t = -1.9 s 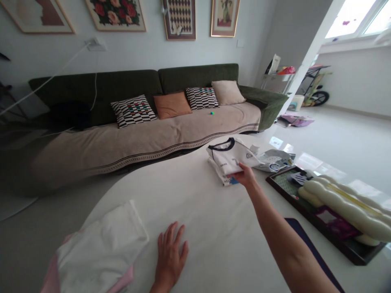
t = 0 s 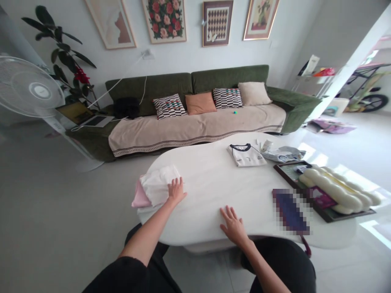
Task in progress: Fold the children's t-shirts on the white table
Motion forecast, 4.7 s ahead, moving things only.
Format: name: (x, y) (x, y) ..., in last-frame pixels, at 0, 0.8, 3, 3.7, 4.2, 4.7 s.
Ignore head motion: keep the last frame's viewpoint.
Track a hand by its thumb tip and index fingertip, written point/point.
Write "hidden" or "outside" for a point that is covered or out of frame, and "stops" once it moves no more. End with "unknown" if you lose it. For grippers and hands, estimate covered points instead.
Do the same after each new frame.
white t-shirt with pink print: (159, 184) (207, 218) hidden (218, 163) (220, 197) (222, 199)
left hand: (186, 192)/(184, 182) (188, 202)/(189, 194) unknown
right hand: (225, 225)/(222, 209) (227, 208)/(221, 198) unknown

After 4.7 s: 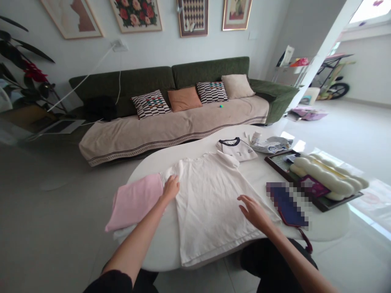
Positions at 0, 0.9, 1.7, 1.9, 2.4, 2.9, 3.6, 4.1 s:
white t-shirt with pink print: (215, 203) (204, 202) (219, 198) (219, 200) (218, 201) (218, 201) (216, 203) (218, 199)
right hand: (242, 207)/(236, 202) (177, 267)/(172, 270) (218, 239)/(214, 235) (218, 240)/(217, 237) (219, 238)/(218, 236) (218, 238)/(218, 233) (220, 237)/(218, 233) (195, 246)/(192, 222)

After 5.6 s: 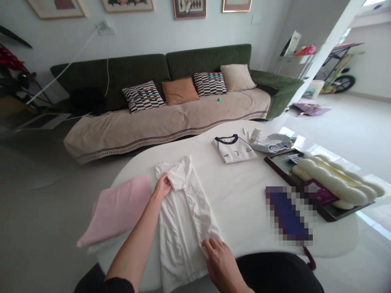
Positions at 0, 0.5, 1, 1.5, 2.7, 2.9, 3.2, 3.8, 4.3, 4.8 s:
white t-shirt with pink print: (185, 220) (185, 220) (182, 215) (182, 215) (185, 226) (188, 250) (186, 228) (187, 210) (183, 212) (185, 210)
left hand: (171, 174)/(172, 173) (169, 172)/(162, 161) (196, 170)/(192, 162) (197, 177)/(192, 166) outside/(184, 279) outside (165, 220)/(172, 215) (163, 188)/(164, 185) (183, 204)/(181, 189) (173, 255)/(174, 236)
right hand: (215, 262)/(205, 254) (198, 271)/(192, 262) (199, 236)/(197, 217) (197, 236)/(197, 216) (233, 285)/(205, 273) outside (210, 208)/(199, 207) (198, 181)/(195, 174) (185, 202)/(183, 189) (176, 279)/(175, 229)

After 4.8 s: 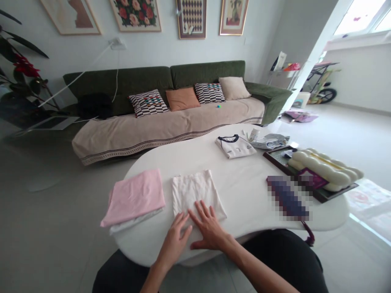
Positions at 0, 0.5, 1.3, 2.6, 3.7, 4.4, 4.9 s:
white t-shirt with pink print: (197, 195) (204, 219) (206, 182) (224, 199) (238, 144) stops
pink t-shirt with colorful print: (136, 196) (136, 196) (136, 196) (136, 196) (136, 196) (134, 197) (158, 206)
light gray t-shirt: (134, 221) (134, 221) (134, 221) (134, 221) (134, 221) (134, 221) (154, 240)
left hand: (191, 228)/(189, 215) (174, 240)/(171, 236) (181, 210)/(187, 210) (206, 202)/(206, 193) (229, 149)/(225, 146) (156, 189)/(152, 183) (156, 204)/(157, 197)
right hand: (193, 252)/(189, 210) (206, 245)/(195, 239) (216, 197)/(214, 190) (238, 197)/(234, 195) (252, 145)/(251, 141) (227, 168)/(225, 163) (189, 199)/(185, 191)

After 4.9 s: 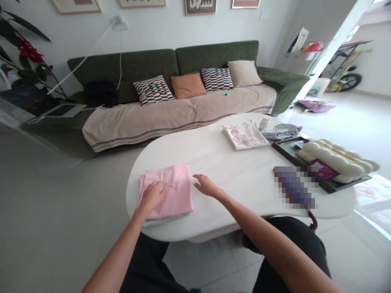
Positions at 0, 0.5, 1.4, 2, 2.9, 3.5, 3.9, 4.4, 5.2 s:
pink t-shirt with colorful print: (167, 191) (167, 194) (214, 169) (221, 187) (226, 187) (227, 185) (225, 186) (218, 186) (215, 188)
light gray t-shirt: (165, 220) (154, 185) stops
left hand: (166, 189)/(166, 182) (152, 174)/(154, 173) (198, 208)/(211, 200) (179, 196)/(179, 187) (182, 181)/(188, 175) (180, 164)/(181, 161) (210, 179)/(212, 171) (172, 212)/(180, 216) (202, 167)/(197, 159)
right hand: (197, 185)/(192, 178) (183, 173)/(183, 169) (256, 187)/(236, 181) (241, 201)/(239, 198) (256, 177)/(250, 175) (250, 153)/(251, 146) (233, 188)/(229, 177) (225, 182)/(225, 172) (214, 168)/(216, 160)

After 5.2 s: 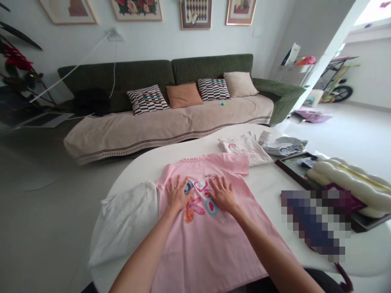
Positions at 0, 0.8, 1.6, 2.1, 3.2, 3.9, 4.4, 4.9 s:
pink t-shirt with colorful print: (209, 220) (212, 207) (208, 211) stops
left hand: (193, 190)/(188, 179) (193, 185)/(187, 173) (160, 169)/(155, 167) (163, 174)/(162, 172) (191, 187)/(187, 174) (193, 232)/(189, 211) (200, 279)/(195, 245) outside/(194, 259)
right hand: (208, 193)/(211, 181) (227, 152)/(226, 146) (203, 181)/(204, 171) (203, 181)/(204, 171) (217, 179)/(219, 169) (242, 219)/(242, 201) (240, 250)/(237, 226) (228, 274)/(227, 237)

